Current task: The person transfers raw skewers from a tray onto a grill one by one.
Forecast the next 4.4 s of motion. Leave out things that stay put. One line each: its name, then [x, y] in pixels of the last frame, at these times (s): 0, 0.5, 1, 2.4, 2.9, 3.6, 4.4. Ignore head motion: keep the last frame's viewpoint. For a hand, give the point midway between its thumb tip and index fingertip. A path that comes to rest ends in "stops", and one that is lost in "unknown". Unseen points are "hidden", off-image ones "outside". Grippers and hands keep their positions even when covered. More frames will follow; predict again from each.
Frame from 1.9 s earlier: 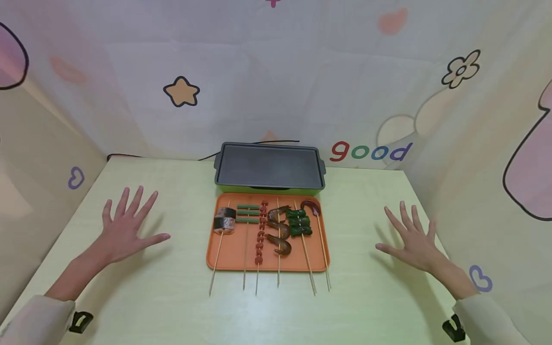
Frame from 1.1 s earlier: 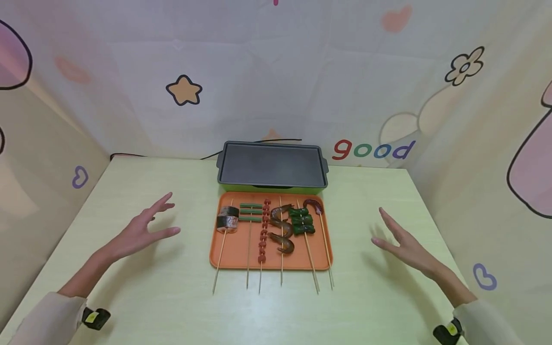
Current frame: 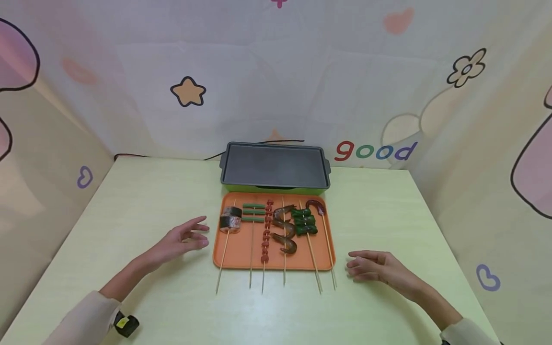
red octopus tentacle skewer: [322, 208] [322, 208] [322, 208] [324, 208] [341, 202] [342, 164] [318, 159]
left hand: [215, 225] [221, 230] [224, 232] stops
right hand: [351, 253] [342, 266] [336, 276] [339, 274] [350, 268] [346, 227] [328, 212]

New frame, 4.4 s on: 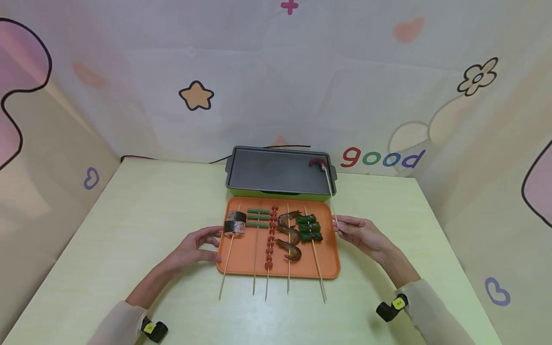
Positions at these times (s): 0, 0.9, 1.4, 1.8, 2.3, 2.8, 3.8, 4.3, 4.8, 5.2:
green pepper skewer: [310, 229] [310, 229] [310, 229] [310, 229] [310, 229] [309, 229] [313, 221] [317, 200] [315, 178] [311, 181]
right hand: [333, 219] [336, 218] [335, 219] [338, 253] [333, 282] [322, 282] [327, 279] [328, 258] [320, 230] [315, 223]

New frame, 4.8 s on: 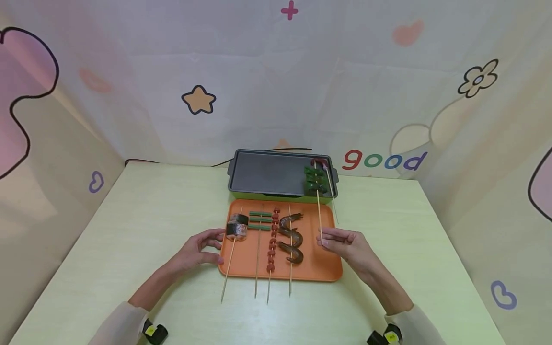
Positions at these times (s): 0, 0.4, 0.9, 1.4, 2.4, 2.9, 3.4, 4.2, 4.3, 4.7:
shrimp skewer: [291, 238] [291, 238] [291, 238] [291, 238] [291, 237] [291, 237] [292, 237] [292, 232] [292, 232] [295, 213]
right hand: [322, 232] [317, 225] [319, 223] [323, 248] [296, 279] [293, 278] [295, 278] [297, 279] [297, 280] [299, 261]

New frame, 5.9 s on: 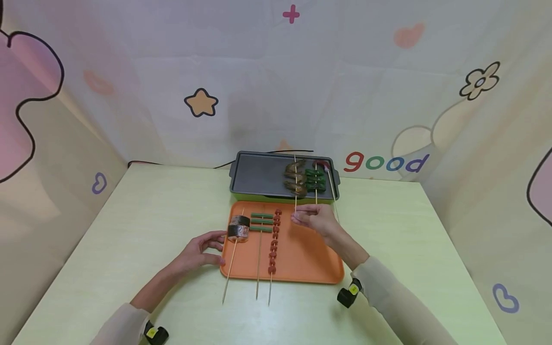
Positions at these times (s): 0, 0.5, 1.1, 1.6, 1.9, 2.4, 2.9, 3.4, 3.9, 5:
small red sausage skewer: [275, 242] [275, 242] [275, 242] [275, 242] [275, 241] [274, 242] [275, 242] [275, 234] [278, 203] [279, 182]
right hand: [298, 209] [300, 210] [299, 253] [281, 285] [273, 281] [272, 280] [273, 280] [278, 280] [280, 249] [279, 213]

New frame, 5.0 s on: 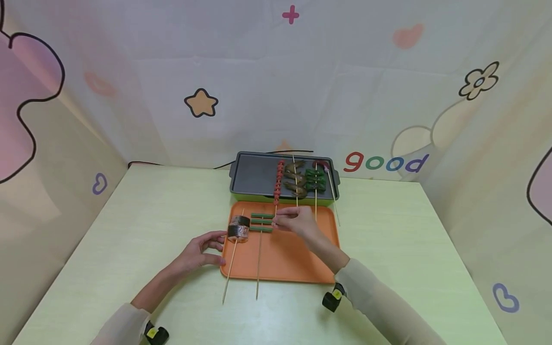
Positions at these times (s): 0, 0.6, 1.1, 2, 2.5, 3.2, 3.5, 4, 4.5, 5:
silver fish piece skewer: [239, 228] [239, 228] [239, 228] [239, 228] [239, 228] [239, 228] [238, 229] [240, 228] [240, 227] [237, 202]
left hand: [233, 241] [233, 241] [233, 241] [233, 241] [231, 240] [233, 272] [234, 278] [240, 278] [237, 277] [234, 259]
right hand: [278, 214] [282, 212] [287, 229] [340, 239] [338, 243] stops

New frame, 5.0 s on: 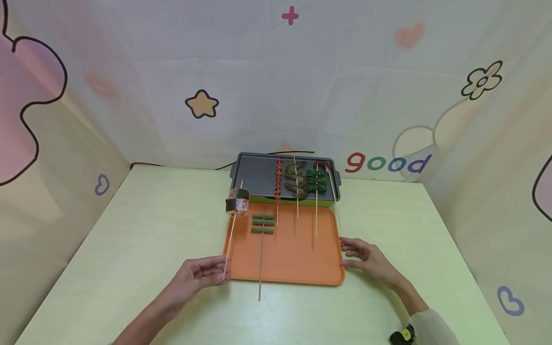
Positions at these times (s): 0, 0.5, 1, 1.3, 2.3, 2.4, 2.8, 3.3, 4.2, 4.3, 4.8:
silver fish piece skewer: [237, 202] [243, 176] [246, 173] stops
green bean skewer: [263, 225] [263, 225] [263, 225] [263, 225] [263, 225] [263, 225] [263, 225] [263, 225] [265, 215] [264, 214] [263, 195]
left hand: [234, 260] [242, 221] [244, 213] [243, 212] [251, 273] [254, 278] [263, 281] [266, 280] [261, 282] [261, 281] [261, 259]

